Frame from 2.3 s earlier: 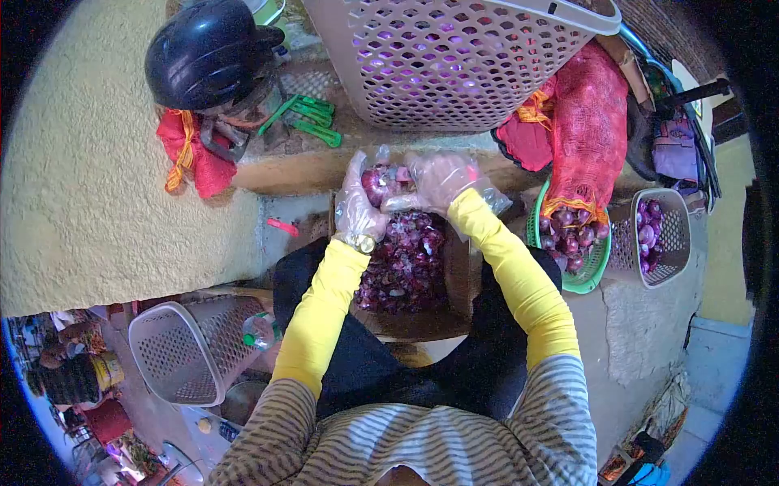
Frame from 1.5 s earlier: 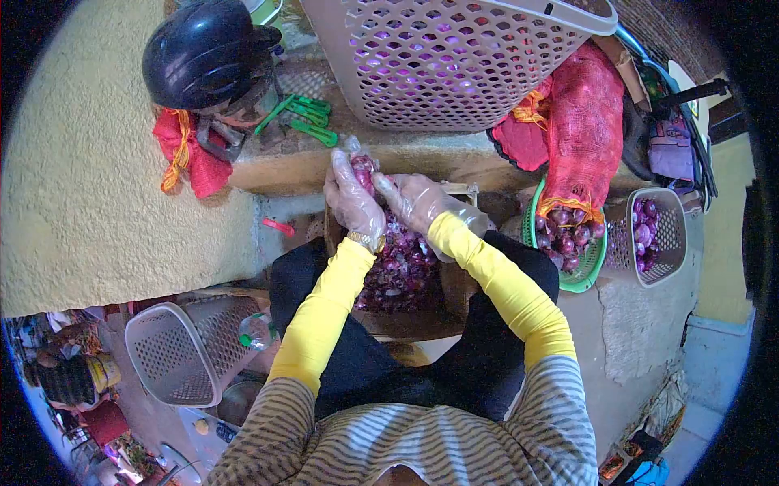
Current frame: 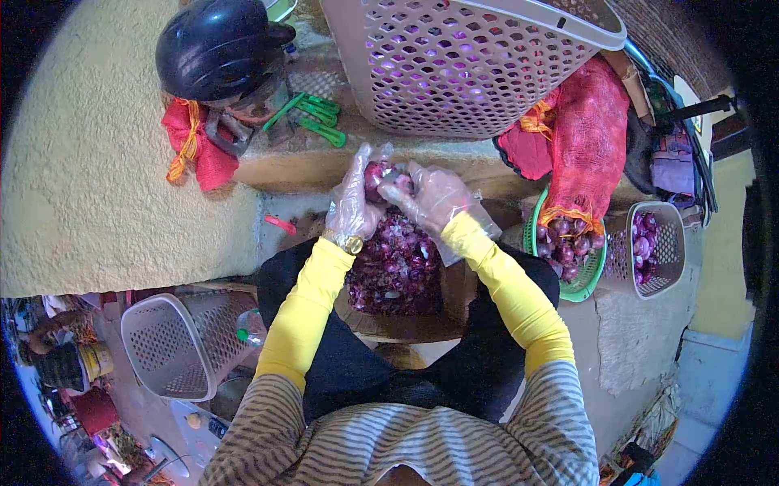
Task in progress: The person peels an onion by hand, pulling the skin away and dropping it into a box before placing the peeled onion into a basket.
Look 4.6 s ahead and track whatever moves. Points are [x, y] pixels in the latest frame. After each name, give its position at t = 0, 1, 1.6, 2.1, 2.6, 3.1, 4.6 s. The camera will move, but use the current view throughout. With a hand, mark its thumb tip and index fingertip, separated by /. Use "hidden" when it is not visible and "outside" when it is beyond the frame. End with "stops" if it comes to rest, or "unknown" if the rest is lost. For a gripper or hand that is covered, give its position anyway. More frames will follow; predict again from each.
small knife with pink handle: [403, 180] [413, 224] [410, 205] [407, 188] [407, 189] [407, 189] [408, 199]
left hand: [359, 149]/[384, 149] [342, 154]/[359, 147] [352, 160]/[373, 156] [363, 156]/[381, 148] [355, 154]/[377, 150] [361, 157]/[387, 152] [356, 157]/[383, 157]
right hand: [381, 192]/[410, 183] [401, 248]/[428, 229] [405, 198]/[420, 194] [382, 210]/[411, 196] [383, 217]/[401, 214] [380, 218]/[410, 192] [383, 227]/[413, 207]

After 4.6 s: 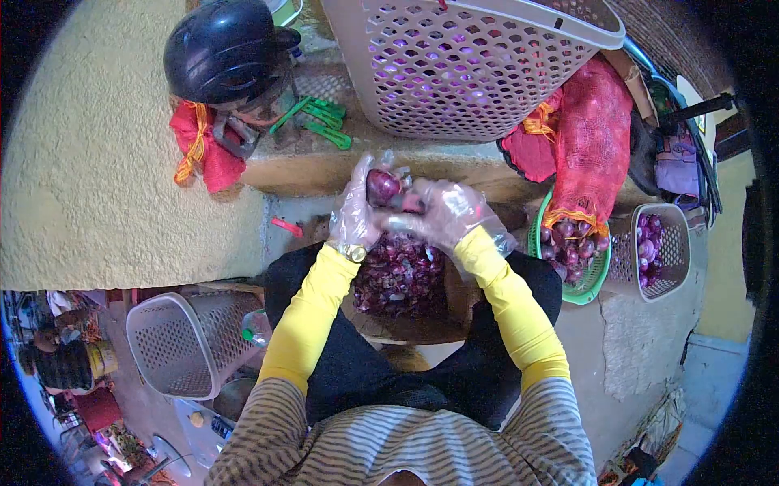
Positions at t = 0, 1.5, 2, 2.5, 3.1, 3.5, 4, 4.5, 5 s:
small knife with pink handle: [410, 200] [419, 185] [415, 189] [406, 222] [424, 180] [423, 184] [406, 224] [423, 180] [422, 180]
left hand: [360, 159]/[387, 160] [361, 153]/[390, 152] [365, 156]/[392, 156] [380, 165]/[370, 143] [369, 154]/[397, 160] [374, 160]/[394, 162] [375, 165]/[366, 146] [368, 159]/[390, 163] [374, 156]/[402, 160]
right hand: [385, 227]/[415, 209] [394, 207]/[432, 191] [392, 197]/[420, 197] [389, 243]/[416, 226] [395, 202]/[435, 187] [398, 193]/[428, 193] [391, 237]/[416, 226] [396, 201]/[438, 184] [399, 190]/[434, 186]

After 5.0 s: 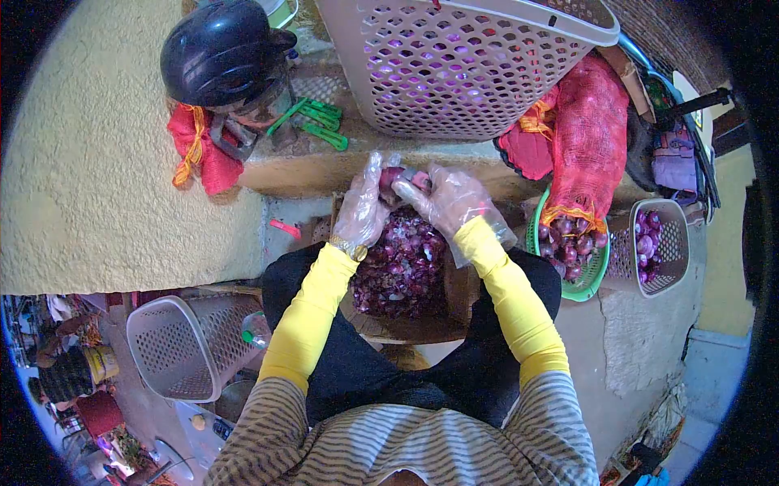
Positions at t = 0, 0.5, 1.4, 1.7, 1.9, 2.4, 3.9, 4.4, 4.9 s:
small knife with pink handle: [419, 180] [405, 211] [418, 182] [402, 216] [415, 186] [423, 174] [412, 191] [417, 212] [426, 177]
left hand: [370, 156]/[398, 159] [379, 172]/[366, 146] [371, 159]/[395, 162] [387, 178]/[370, 149] [386, 182]/[374, 156] [372, 158]/[399, 162] [375, 163]/[392, 163] [371, 166]/[375, 158] [363, 160]/[382, 158]
right hand: [396, 190]/[431, 186] [390, 223]/[417, 213] [397, 190]/[430, 190] [388, 231]/[415, 217] [389, 212]/[424, 194] [395, 192]/[436, 177] [394, 200]/[417, 198] [396, 224]/[416, 207] [405, 186]/[431, 188]

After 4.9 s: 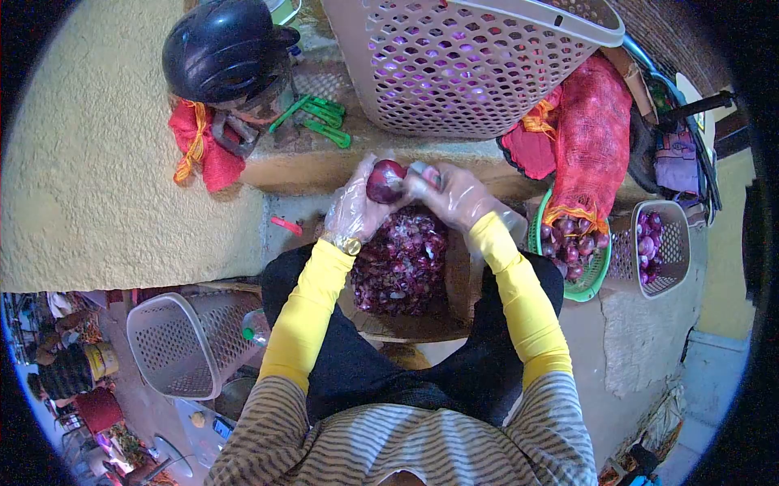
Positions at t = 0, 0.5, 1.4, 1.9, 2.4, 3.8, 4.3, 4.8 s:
red onion: [386, 181] [376, 174] [396, 195] [398, 202] [399, 206] [381, 185] stops
small knife with pink handle: [430, 175] [432, 173] [425, 185] [422, 192] [423, 199] hidden [412, 189] hidden
left hand: [367, 157]/[385, 156] [353, 148]/[377, 151] [394, 190]/[383, 164] [390, 165]/[413, 181] [398, 191]/[402, 186] [359, 164]/[381, 165] [347, 168]/[382, 164] [353, 159]/[379, 151]
right hand: [408, 185]/[434, 187] [432, 166]/[419, 171] [404, 220]/[431, 190] [405, 225]/[431, 197] [405, 226]/[425, 201] [392, 193]/[404, 194] [392, 199]/[417, 194] [390, 181]/[396, 192]

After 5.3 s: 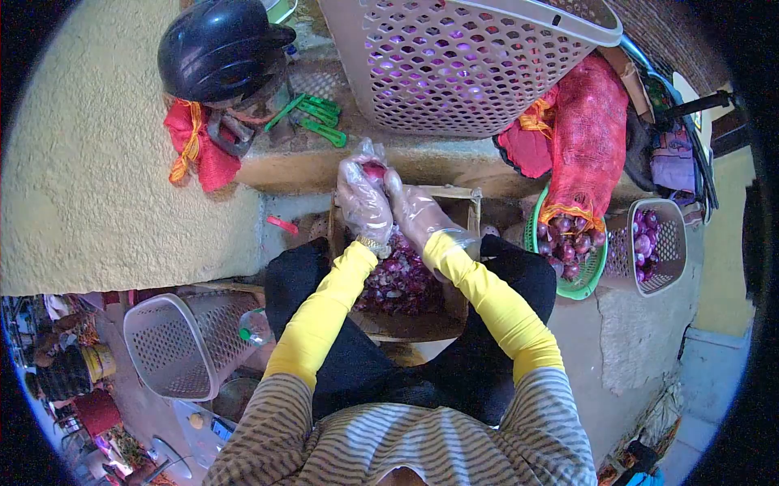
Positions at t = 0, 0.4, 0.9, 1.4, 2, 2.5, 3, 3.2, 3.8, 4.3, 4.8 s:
small knife with pink handle: hidden hidden [405, 183] [401, 185] hidden hidden hidden [421, 189] [389, 187] stops
left hand: [345, 164]/[368, 157] [355, 160]/[372, 156] [343, 159]/[380, 154] [340, 164]/[377, 158] [335, 154]/[360, 151] [340, 147]/[372, 152] [354, 152]/[375, 155] [373, 176]/[357, 155] [384, 186]/[333, 145] [366, 165]/[339, 153] [387, 195]/[343, 149]
right hand: [384, 177]/[383, 195] [394, 171]/[366, 187] [382, 191]/[407, 192] [380, 194]/[410, 195] [386, 178]/[366, 196] [390, 170]/[390, 202] [398, 166]/[394, 195] [410, 165]/[396, 182] [393, 192]/[391, 165] [383, 192]/[380, 162] [391, 198]/[381, 169]

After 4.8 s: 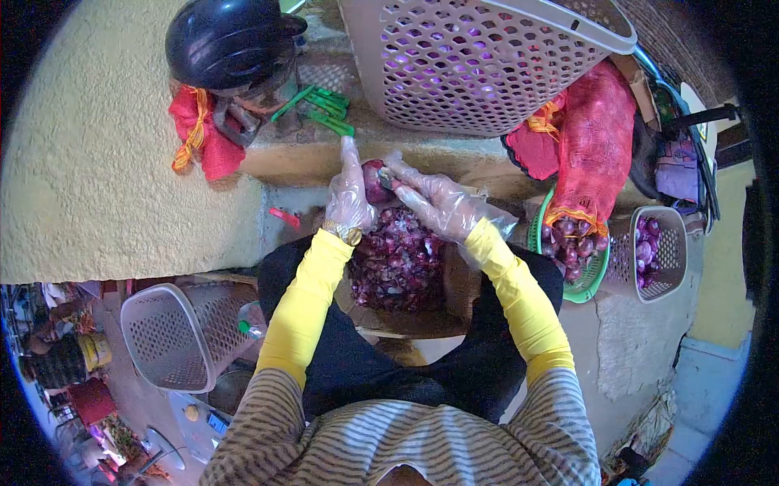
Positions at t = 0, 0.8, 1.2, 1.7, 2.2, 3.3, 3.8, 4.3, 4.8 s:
red onion: [377, 181] [379, 190] [380, 188] [373, 186] [380, 181] [394, 179] [396, 185] [378, 173] [375, 169]
small knife with pink handle: [397, 185] [404, 197] [401, 192] [406, 198] [410, 188] [422, 178] [419, 182] [415, 185] [426, 200]
left hand: [395, 190]/[353, 142] [367, 147]/[401, 169] [364, 140]/[400, 161] [371, 156]/[379, 157] [393, 178]/[361, 143] [393, 163]/[395, 153] [403, 181]/[403, 153] [367, 147]/[384, 146] [377, 159]/[374, 142]
right hand: [400, 193]/[391, 164] [409, 209]/[391, 181] [406, 202]/[389, 175] [411, 207]/[398, 179] [412, 198]/[415, 179] [396, 194]/[419, 184] [404, 179]/[408, 196] [417, 178]/[418, 194] [407, 213]/[436, 205]

